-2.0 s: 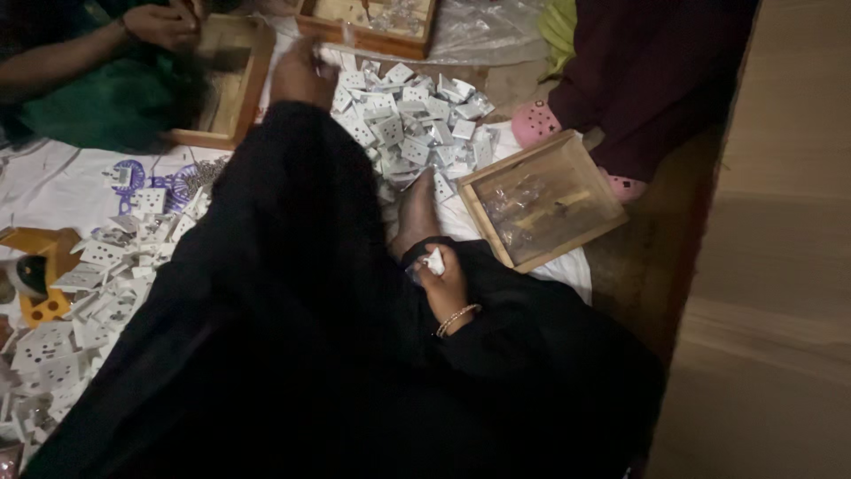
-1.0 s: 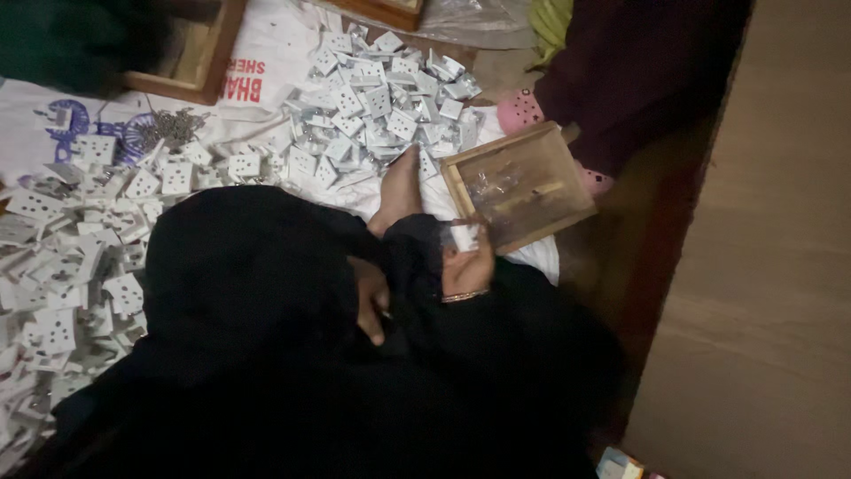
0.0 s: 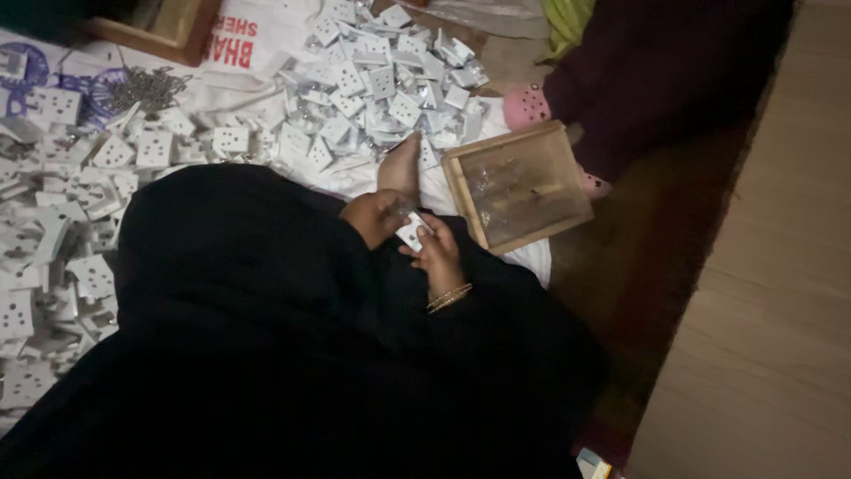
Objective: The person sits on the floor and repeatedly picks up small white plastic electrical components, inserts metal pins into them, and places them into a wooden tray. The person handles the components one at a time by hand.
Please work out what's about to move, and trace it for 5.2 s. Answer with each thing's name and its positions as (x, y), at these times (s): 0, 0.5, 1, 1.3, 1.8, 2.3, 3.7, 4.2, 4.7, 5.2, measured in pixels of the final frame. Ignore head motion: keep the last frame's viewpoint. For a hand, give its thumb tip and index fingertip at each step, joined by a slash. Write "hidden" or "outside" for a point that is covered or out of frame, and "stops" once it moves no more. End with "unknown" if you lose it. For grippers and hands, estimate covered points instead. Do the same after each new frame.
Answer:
white plastic socket: (414, 232) (410, 246) (414, 262) (431, 242) (419, 227) hidden hidden hidden hidden hidden
white plastic socket: hidden hidden hidden hidden hidden hidden hidden hidden (415, 203) (279, 377)
small clear plastic wrapper: (407, 217) (409, 226) (419, 233) (448, 224) (443, 232) (422, 231) hidden hidden hidden hidden
small clear plastic wrapper: hidden hidden hidden hidden hidden hidden hidden hidden (414, 206) (279, 381)
left hand: (406, 217)/(408, 205) (413, 230)/(413, 220) (410, 237)/(420, 219) (421, 259)/(417, 241) (413, 235)/(415, 211) (158, 118)/(144, 108) (338, 117)/(335, 112) (342, 109)/(338, 88) (405, 220)/(407, 191) outside
right hand: (421, 229)/(419, 217) (424, 226)/(418, 225) (411, 232)/(418, 218) (447, 223)/(439, 212) (453, 230)/(449, 206) (430, 235)/(426, 225) (496, 188)/(507, 175) (502, 172)/(524, 153) (420, 212)/(411, 191) (296, 390)/(264, 371)

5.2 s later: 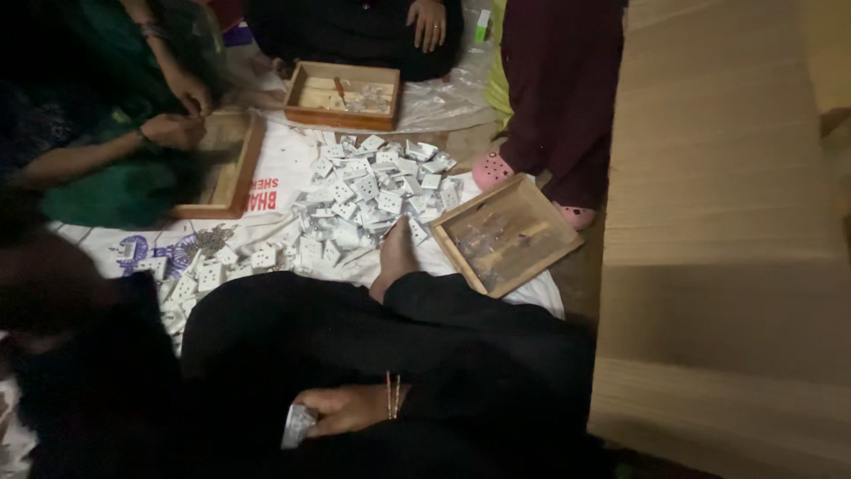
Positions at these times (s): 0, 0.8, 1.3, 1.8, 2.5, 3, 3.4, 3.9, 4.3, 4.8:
white plastic socket: (296, 424) (416, 299) (408, 306) (405, 310) (409, 305) (407, 298) (413, 309) (410, 309) (400, 303) (403, 318)
small clear plastic wrapper: (296, 428) (416, 306) (409, 315) (405, 316) (408, 309) (406, 300) (412, 315) hidden hidden hidden
left hand: (86, 189)/(86, 162) (397, 313)/(381, 291) (408, 336)/(372, 309) (409, 336)/(383, 335) (411, 327)/(389, 333) (402, 310)/(387, 334) (414, 335)/(388, 302) (412, 332)/(389, 324) (405, 321)/(385, 327) (410, 333)/(390, 319)
right hand: (310, 434)/(286, 422) (434, 274)/(413, 279) (420, 279)/(404, 287) (414, 287)/(405, 283) (430, 284)/(410, 289) (427, 282)/(406, 279) (429, 281)/(405, 291) (417, 283)/(401, 298) (411, 295)/(394, 287) (413, 299)/(396, 314)

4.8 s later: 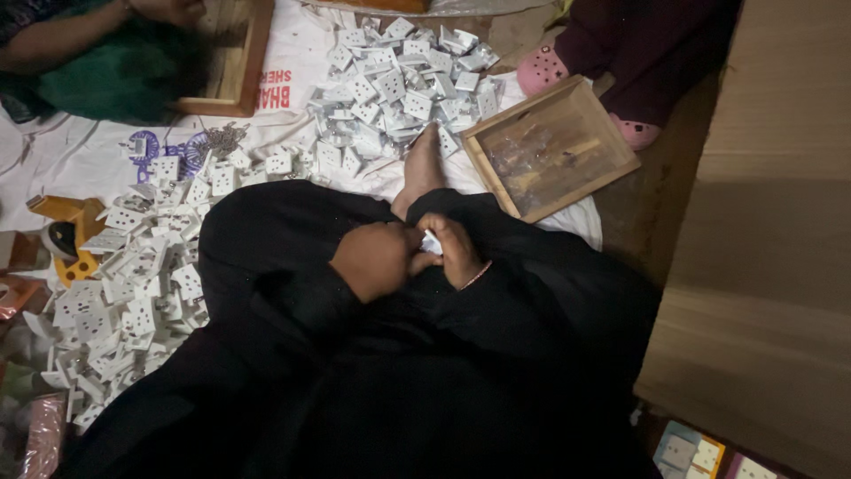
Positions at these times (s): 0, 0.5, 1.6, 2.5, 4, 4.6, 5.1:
white plastic socket: (431, 243) (425, 237) (429, 236) (436, 226) (438, 228) (439, 229) (432, 233)
small clear plastic wrapper: hidden hidden (427, 252) (432, 259) (429, 259) (430, 265) (432, 278)
left hand: (438, 263)/(416, 244) (427, 254)/(410, 254) (426, 272)/(407, 253) (433, 254)/(432, 227) (413, 131)/(402, 116) (422, 227)/(420, 221) (436, 242)/(437, 213)
right hand: (443, 222)/(423, 237) (439, 220)/(413, 237) (443, 213)/(414, 237) (456, 206)/(425, 219) (442, 205)/(428, 211) (435, 215)/(431, 192) (415, 248)/(420, 200)

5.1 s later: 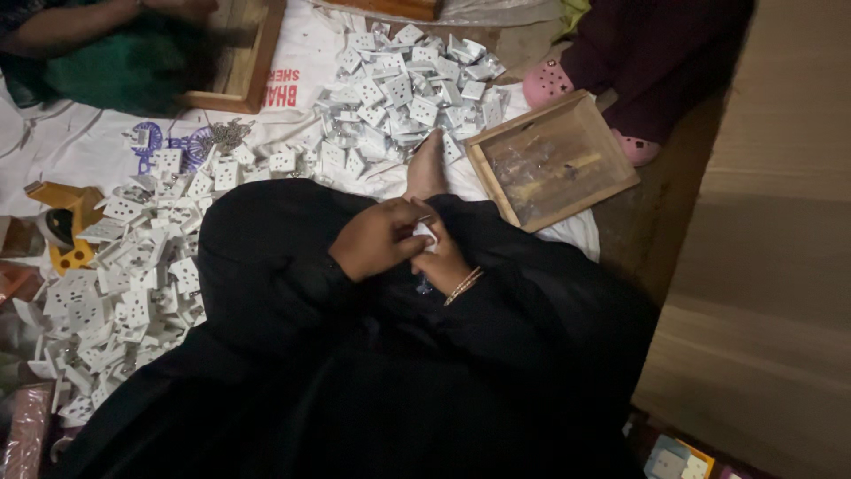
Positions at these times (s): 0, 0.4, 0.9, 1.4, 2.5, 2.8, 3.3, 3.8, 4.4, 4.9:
white plastic socket: (425, 237) (424, 238) (420, 238) (421, 236) (414, 224) hidden hidden hidden hidden hidden
small clear plastic wrapper: (424, 282) (429, 285) (415, 278) (416, 272) (422, 274) (417, 260) (417, 254) hidden hidden hidden
left hand: (429, 246)/(431, 217) (422, 237)/(424, 224) (410, 231)/(409, 217) (410, 221)/(406, 219) (402, 209)/(406, 210) (314, 166)/(310, 173) (204, 189)/(182, 192) (322, 152)/(324, 154) (326, 148)/(330, 144) (323, 137)/(324, 139)
right hand: (407, 252)/(414, 204) (406, 250)/(402, 238) (407, 251)/(402, 226) (412, 246)/(418, 228) (400, 248)/(409, 230) (412, 243)/(408, 244) (434, 240)/(416, 223) (550, 198)/(553, 175) (558, 186)/(576, 160) (554, 180)/(560, 160)

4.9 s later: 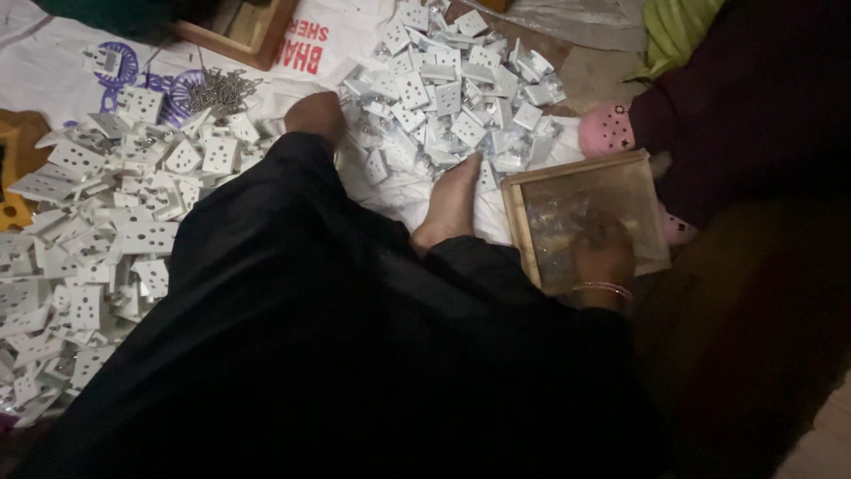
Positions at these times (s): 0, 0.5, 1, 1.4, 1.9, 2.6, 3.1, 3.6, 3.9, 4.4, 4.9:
white plastic socket: hidden (448, 177) (508, 254) (516, 262) (503, 267) (507, 270) (502, 261) (511, 264) (492, 268) (492, 268) (489, 256)
small clear plastic wrapper: hidden (448, 177) (508, 254) (516, 259) (503, 266) (507, 268) hidden hidden hidden hidden hidden
left hand: (333, 109)/(333, 109) (432, 174)/(440, 160) (470, 249)/(479, 244) (490, 279)/(475, 241) (490, 296)/(471, 247) (489, 298)/(474, 282) (498, 282)/(479, 287) (486, 296)/(472, 274) (489, 304)/(474, 260) (488, 301)/(463, 266) (489, 265)/(468, 271)
right hand: (585, 235)/(596, 214) (539, 231)/(538, 221) (533, 238)/(516, 226) (538, 242)/(513, 239) (521, 241)/(503, 242) (534, 243)/(502, 246) (522, 244)/(511, 242) (531, 236)/(504, 246) (509, 238)/(491, 250) (505, 238)/(491, 254) (503, 241)/(481, 234)

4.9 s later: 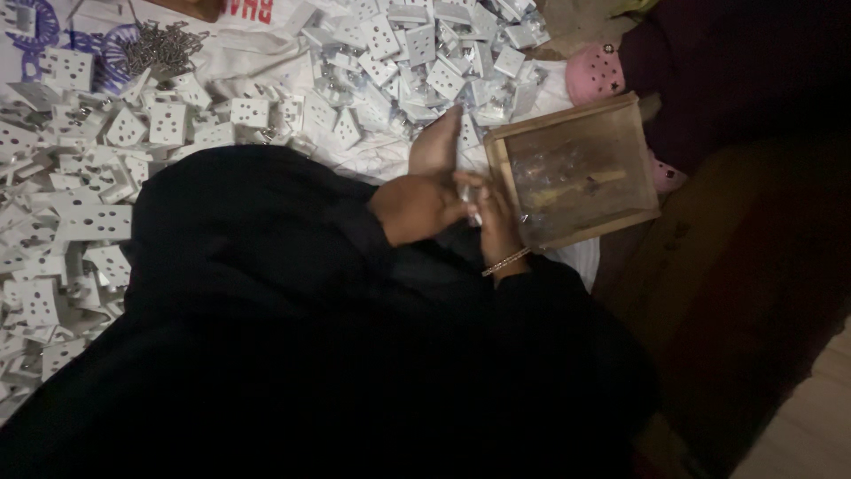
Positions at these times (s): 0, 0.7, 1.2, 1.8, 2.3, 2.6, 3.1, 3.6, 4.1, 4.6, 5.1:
white plastic socket: (471, 204) (470, 209) (485, 207) (481, 203) (475, 205) (470, 205) (471, 205) (465, 198) (475, 193) (466, 201) (454, 215)
small clear plastic wrapper: hidden hidden (482, 221) (469, 233) (459, 220) (448, 221) (458, 217) hidden hidden hidden hidden
left hand: (472, 213)/(449, 220) (470, 227)/(453, 224) (468, 258)/(453, 250) (455, 219)/(480, 201) (426, 173)/(425, 156) (396, 75)/(386, 64) (462, 206)/(461, 181) (448, 188)/(457, 170) (455, 193)/(455, 170) (448, 194)/(453, 185) (442, 189)/(447, 185)
right hand: (485, 187)/(461, 181) (487, 189)/(454, 195) (515, 174)/(474, 190) (510, 179)/(482, 177) (495, 178)/(469, 188) (464, 185)/(457, 189) (491, 182)/(468, 186) (466, 190)/(470, 179) (468, 194)/(482, 176) (467, 194)/(465, 190) (454, 212)/(445, 193)

